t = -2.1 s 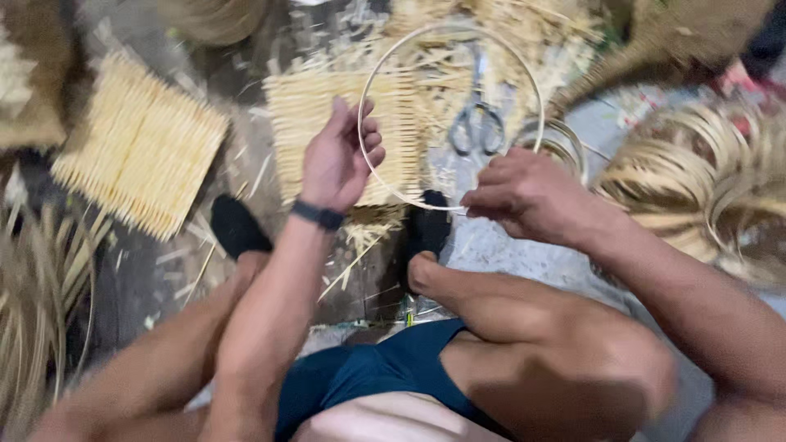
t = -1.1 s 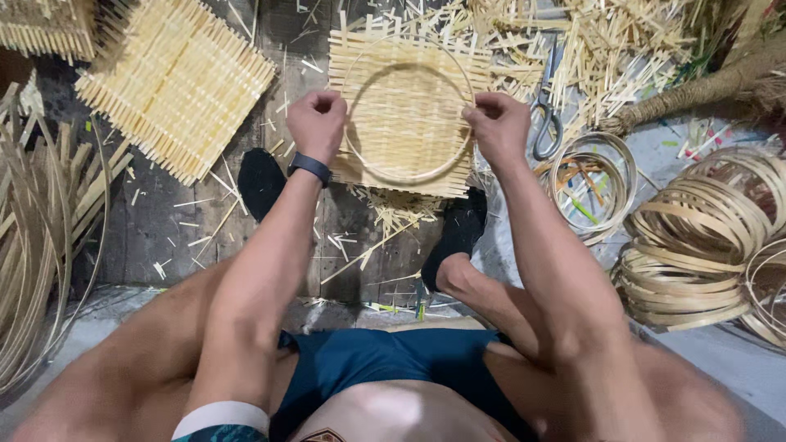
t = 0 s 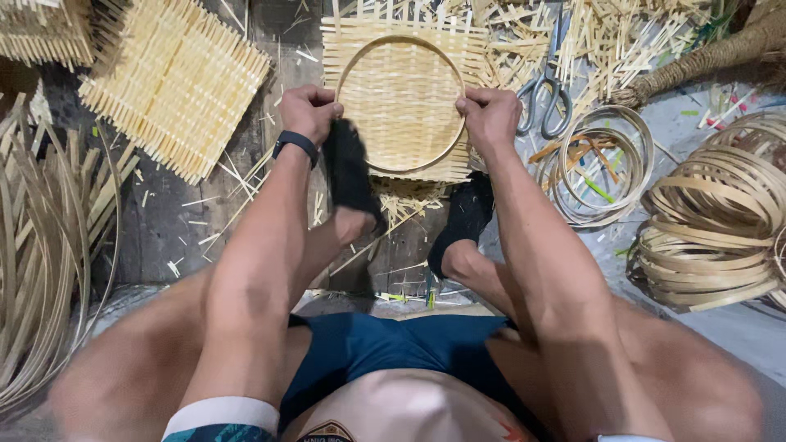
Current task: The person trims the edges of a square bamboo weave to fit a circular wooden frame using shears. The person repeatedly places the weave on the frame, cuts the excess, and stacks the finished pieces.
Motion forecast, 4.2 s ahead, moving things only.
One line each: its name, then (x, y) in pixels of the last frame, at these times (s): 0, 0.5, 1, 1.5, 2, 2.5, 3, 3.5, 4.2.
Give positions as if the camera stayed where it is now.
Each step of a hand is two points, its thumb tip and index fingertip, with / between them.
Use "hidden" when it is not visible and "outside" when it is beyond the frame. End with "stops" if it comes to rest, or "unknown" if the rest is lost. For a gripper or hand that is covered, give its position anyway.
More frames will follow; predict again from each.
thin bamboo hoop: (400, 104) (402, 108) (408, 106) (409, 102) (404, 110) (407, 122) (401, 116) (394, 115) (378, 118)
woven bamboo mat: (402, 98) (402, 98) (407, 93) (408, 91) (403, 101) (401, 117) (392, 116) (389, 116) (372, 111)
large metal shears: (548, 81) (548, 81) (548, 81) (548, 81) (548, 81) (548, 81) (548, 81) (548, 81) (531, 121)
left hand: (337, 108)/(333, 97) (341, 117)/(333, 109) (398, 40)/(398, 24) (396, 37)/(396, 28) (398, 44)/(399, 40) (401, 44)/(390, 57) (417, 87)/(393, 41) (392, 156)/(395, 136) (413, 149)/(376, 75)
right hand: (462, 102)/(466, 89) (462, 105)/(468, 95) (375, 167)/(383, 109) (379, 160)/(374, 117) (409, 93)/(410, 66) (428, 49)/(440, 72) (443, 41)/(450, 63) (553, 129)/(562, 122) (517, 139)/(529, 139)

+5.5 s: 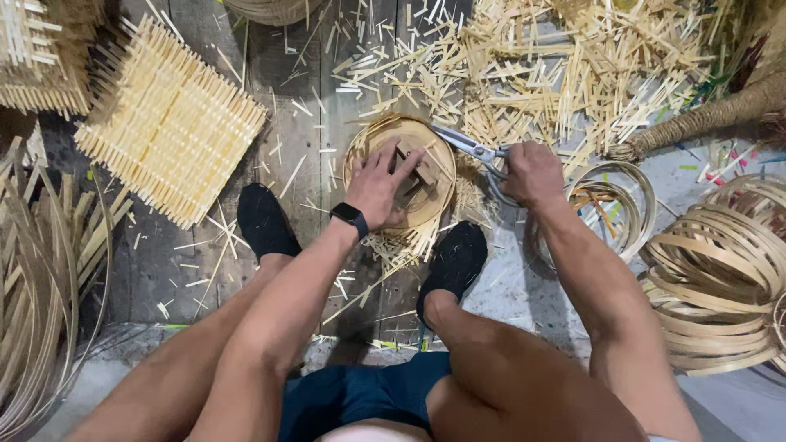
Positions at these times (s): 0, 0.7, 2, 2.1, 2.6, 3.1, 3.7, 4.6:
thin bamboo hoop: (400, 173) (401, 179) (388, 173) (389, 176) (394, 173) (393, 178) (392, 177) (386, 184)
woven bamboo mat: (400, 173) (398, 179) (388, 173) (389, 176) (394, 173) (393, 178) (392, 177) (386, 184)
round wooden mold with handle: (405, 171) (404, 179) (391, 172) (393, 174) (396, 175) (395, 181) (391, 177) (389, 186)
large metal shears: (484, 156) (466, 156) (471, 149) (473, 152) (481, 162) (476, 158) (454, 148) (444, 150)
left hand: (399, 220)/(421, 151) (424, 204)/(424, 157) (418, 184)/(365, 143) (418, 187)/(366, 142) (405, 213)/(393, 144) (393, 218)/(411, 151) (416, 205)/(409, 163) (389, 227)/(415, 193)
right hand: (499, 169)/(514, 159) (477, 175)/(500, 161) (473, 174)/(503, 154) (473, 178)/(506, 156) (484, 180)/(504, 170) (483, 178)/(504, 162) (474, 171)/(492, 150) (484, 163)/(490, 152)

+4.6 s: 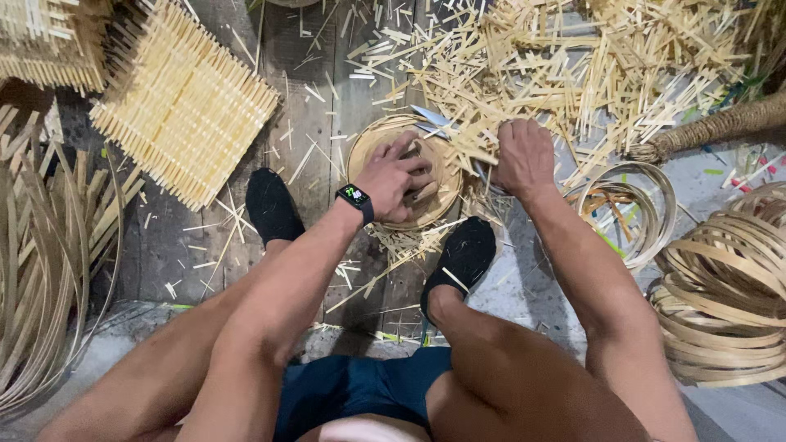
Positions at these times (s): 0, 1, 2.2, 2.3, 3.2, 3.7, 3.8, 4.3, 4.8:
thin bamboo hoop: (403, 172) (406, 178) (405, 185) (405, 186) (401, 186) (405, 175) (404, 172) (406, 172) (397, 157)
woven bamboo mat: (403, 172) (406, 178) (405, 185) (405, 186) (401, 186) (406, 174) (404, 172) (406, 172) (397, 156)
large metal shears: (464, 139) (471, 143) (564, 115) stops
left hand: (404, 216)/(432, 183) (391, 214)/(435, 161) (420, 127)/(411, 124) (419, 126)/(416, 123) (359, 165)/(355, 164) (355, 176)/(362, 175) (366, 198)/(371, 198) (381, 211)/(386, 203) (372, 202)/(366, 182)
right hand: (505, 154)/(513, 143) (500, 157)/(516, 142) (453, 173)/(460, 170) (451, 173)/(458, 171) (449, 190)/(455, 199) (458, 189)/(456, 194) (448, 195)/(451, 205) (444, 199)/(444, 209) (439, 199)/(467, 161)

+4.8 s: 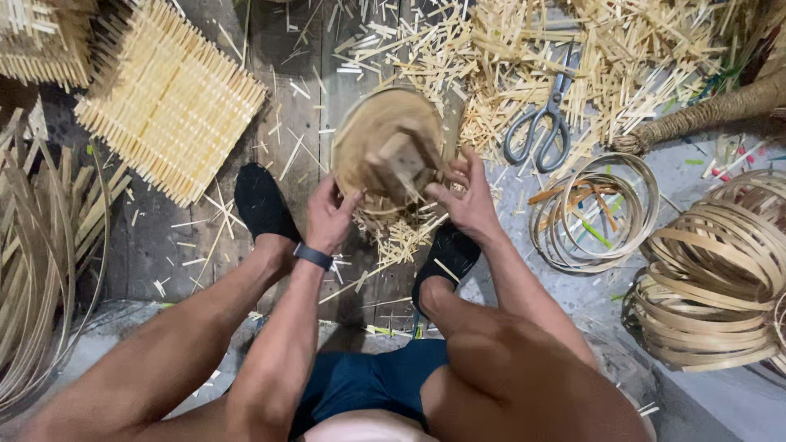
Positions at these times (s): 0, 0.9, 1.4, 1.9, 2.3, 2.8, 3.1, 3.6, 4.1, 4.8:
thin bamboo hoop: (388, 150) (395, 145) (363, 150) (404, 97) outside outside stops
woven bamboo mat: (388, 150) (395, 145) (363, 150) (404, 97) outside outside stops
round wooden mold with handle: (395, 153) (443, 153) (524, 161) (515, 159) (516, 159) (500, 162) (433, 147) (404, 139) (404, 139) hidden
woven bamboo mat: (171, 101) (171, 101) (171, 101) (171, 101) (171, 101) (171, 101) (171, 101) (176, 93) (183, 77) (400, 133)
left hand: (364, 195)/(357, 176) (358, 122)/(366, 117) (312, 112)/(312, 114) (378, 169)/(395, 148) outside outside (374, 122)/(387, 124) (246, 137)/(217, 113) (224, 112)/(224, 99) (343, 141)/(331, 131)
right hand: (430, 191)/(457, 155) (431, 190)/(462, 146) (536, 189)/(534, 158) (528, 184)/(533, 155) (530, 182)/(531, 158) (526, 184)/(514, 157) (486, 150)/(460, 136) (471, 180)/(453, 186) (479, 170)/(462, 176) (456, 148)/(461, 141)

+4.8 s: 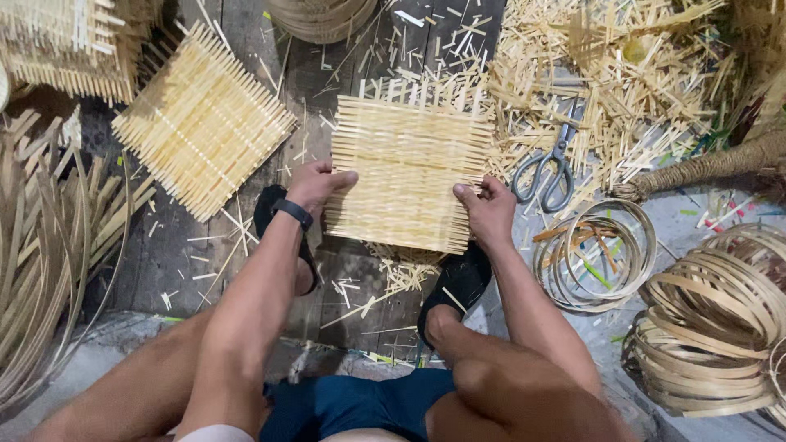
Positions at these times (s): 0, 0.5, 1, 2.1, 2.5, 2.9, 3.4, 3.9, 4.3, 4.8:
thin bamboo hoop: hidden hidden (653, 258) (446, 240) (415, 187) (414, 176) (416, 176) (413, 180) (410, 183) (420, 177)
left hand: (352, 176)/(341, 166) (344, 175)/(329, 161) (298, 148)/(260, 123) (375, 167)/(366, 194) (343, 152)/(345, 156) (355, 166)/(352, 155) (360, 166)/(352, 158) (358, 170)/(352, 165) (356, 173)/(349, 165) (418, 118)/(418, 110)
right hand: (459, 189)/(463, 182) (555, 208)/(578, 201) (616, 280)/(618, 279) (532, 187)/(552, 231) (487, 189)/(492, 183) (474, 180)/(481, 170) (476, 177)/(481, 172) (473, 183)/(479, 177) (468, 187)/(475, 180) (381, 238)/(384, 186)

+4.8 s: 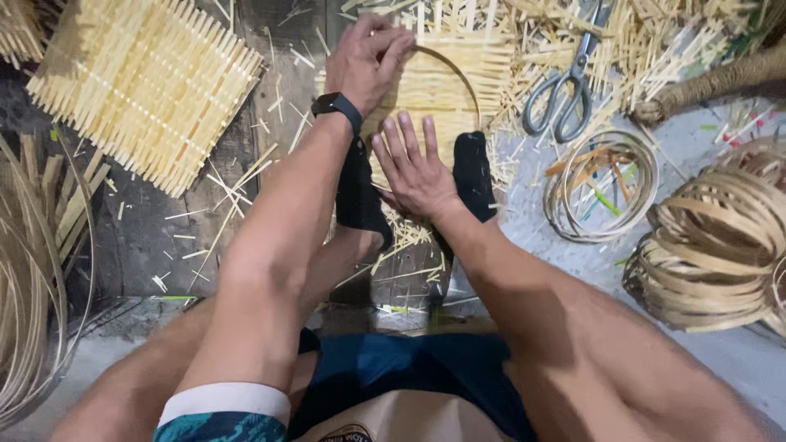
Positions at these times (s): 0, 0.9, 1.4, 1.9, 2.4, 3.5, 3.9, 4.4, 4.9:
round wooden mold with handle: hidden hidden hidden (428, 155) (404, 138) (420, 137) (422, 136) (426, 148) (420, 140)
large metal shears: (574, 76) (574, 76) (574, 76) (574, 76) (558, 99) (501, 127) (502, 126) (486, 121) (481, 112)
woven bamboo mat: (418, 108) (413, 120) (411, 126) (420, 154) (399, 138) (415, 137) (417, 134) (420, 144) (414, 138)
thin bamboo hoop: (415, 118) (414, 121) (412, 128) (415, 160) (400, 141) (417, 140) (418, 136) (422, 147) (416, 141)
left hand: (408, 44)/(406, 35) (408, 36)/(401, 49) (410, 51)/(395, 56) (400, 185)/(410, 179) (439, 153)/(368, 98) (449, 170)/(427, 101) (441, 185)/(438, 110) (431, 196)/(446, 123) (458, 149)/(408, 94)
right hand: (377, 192)/(376, 133) (439, 51)/(435, 49) (491, 46)/(488, 73) (588, 168)/(588, 162) (531, 139)/(558, 130) (511, 150)/(534, 133) (509, 145)/(533, 133) (500, 144)/(526, 123) (498, 138)/(522, 121)

